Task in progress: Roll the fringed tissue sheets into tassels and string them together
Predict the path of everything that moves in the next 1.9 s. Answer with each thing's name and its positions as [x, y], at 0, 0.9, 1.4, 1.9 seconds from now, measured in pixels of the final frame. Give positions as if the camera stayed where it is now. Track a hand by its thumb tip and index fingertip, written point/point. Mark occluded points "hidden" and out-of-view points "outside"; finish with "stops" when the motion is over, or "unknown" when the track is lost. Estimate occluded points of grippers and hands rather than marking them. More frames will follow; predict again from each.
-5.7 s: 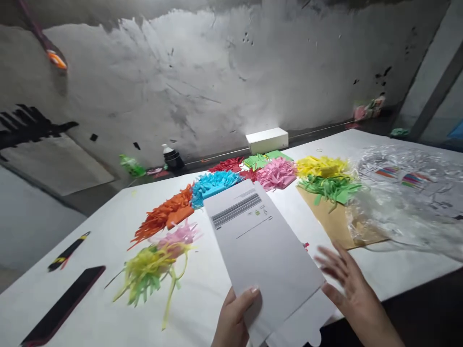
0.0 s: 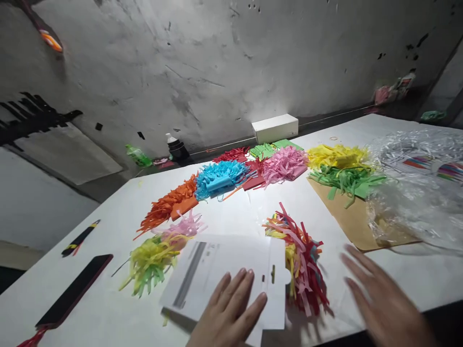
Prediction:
white and grey card packaging envelope: [221, 282] [235, 288] [237, 291] [240, 287]
multicolored tassel bundle: [298, 258] [326, 262] [341, 274] [343, 273]
left hand: [240, 314]/[261, 300] [271, 316]/[272, 281] [279, 327]/[272, 278] [273, 338]/[280, 280]
right hand: [332, 272]/[321, 250] [307, 250]/[306, 230] [336, 262]/[333, 237] [333, 264]/[331, 236]

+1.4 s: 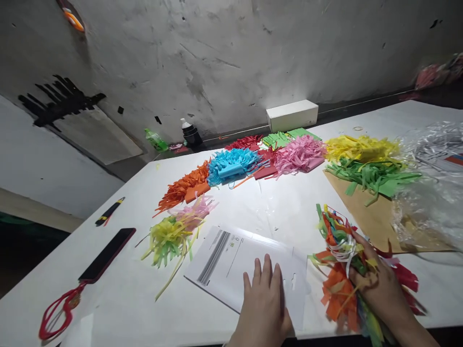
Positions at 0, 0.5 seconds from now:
left hand: [284, 313]/[279, 267] [278, 322]/[288, 270]

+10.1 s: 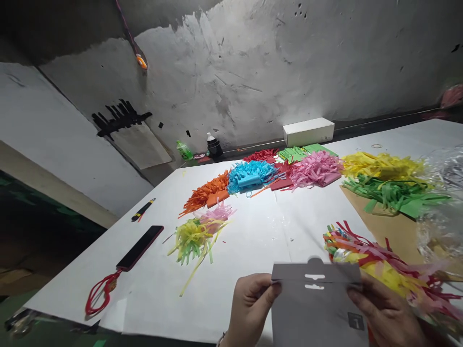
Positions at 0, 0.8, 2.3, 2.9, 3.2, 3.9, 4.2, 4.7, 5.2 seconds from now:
white and grey card packaging envelope: [318, 313] [320, 331] [317, 325] [319, 317] [318, 318] [320, 323] [318, 320] [316, 324] [317, 328]
left hand: [279, 284]/[286, 288] [283, 287]/[296, 301] [297, 282]/[300, 274] [298, 278]/[301, 271] [298, 278]/[302, 270] [301, 284]/[304, 266] [295, 278]/[286, 250] [289, 271]/[296, 272] [290, 276]/[292, 285]
right hand: [346, 295]/[343, 280] [334, 305]/[327, 296] [322, 280]/[304, 272] [327, 286]/[310, 273] [326, 281]/[310, 274] [324, 288]/[313, 275] [320, 291]/[338, 287] [318, 287]/[340, 306] [328, 284]/[350, 313]

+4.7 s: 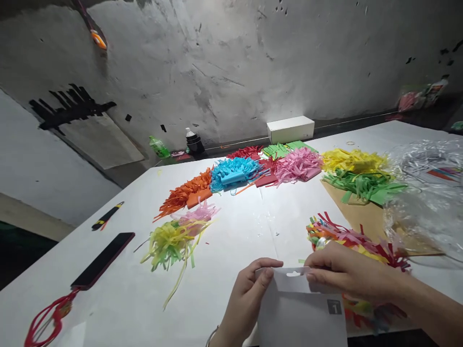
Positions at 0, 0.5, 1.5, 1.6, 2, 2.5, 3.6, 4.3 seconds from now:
left hand: [275, 266]/[282, 267] [276, 272]/[278, 280] [293, 289]/[289, 286] [291, 289]/[287, 285] [291, 283]/[286, 274] [293, 281]/[286, 272] [294, 288]/[283, 266] [294, 277]/[284, 285]
right hand: [304, 279]/[323, 295] [312, 275]/[333, 299] [302, 280]/[312, 276] [302, 278]/[309, 269] [299, 271]/[305, 250] [298, 271]/[304, 249] [299, 272]/[313, 282] [302, 284]/[318, 279]

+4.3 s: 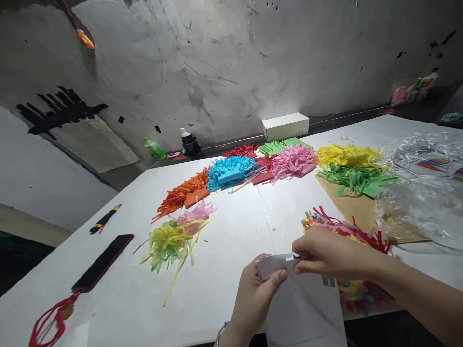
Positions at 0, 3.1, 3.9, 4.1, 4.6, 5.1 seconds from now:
white and grey card packaging envelope: [302, 305] hidden hidden hidden hidden [321, 296]
brown sticker backing sheet: [360, 211] [366, 220] [360, 217] [360, 217] [360, 224] [360, 230]
left hand: [287, 268]/[279, 276] [369, 240]/[367, 252] [364, 239]/[360, 254] [364, 236]/[351, 251] unknown
right hand: [295, 274]/[310, 268] [363, 255]/[358, 249] [364, 245]/[360, 249] [368, 247]/[362, 252] [382, 247]/[383, 259] [353, 289]/[369, 246]

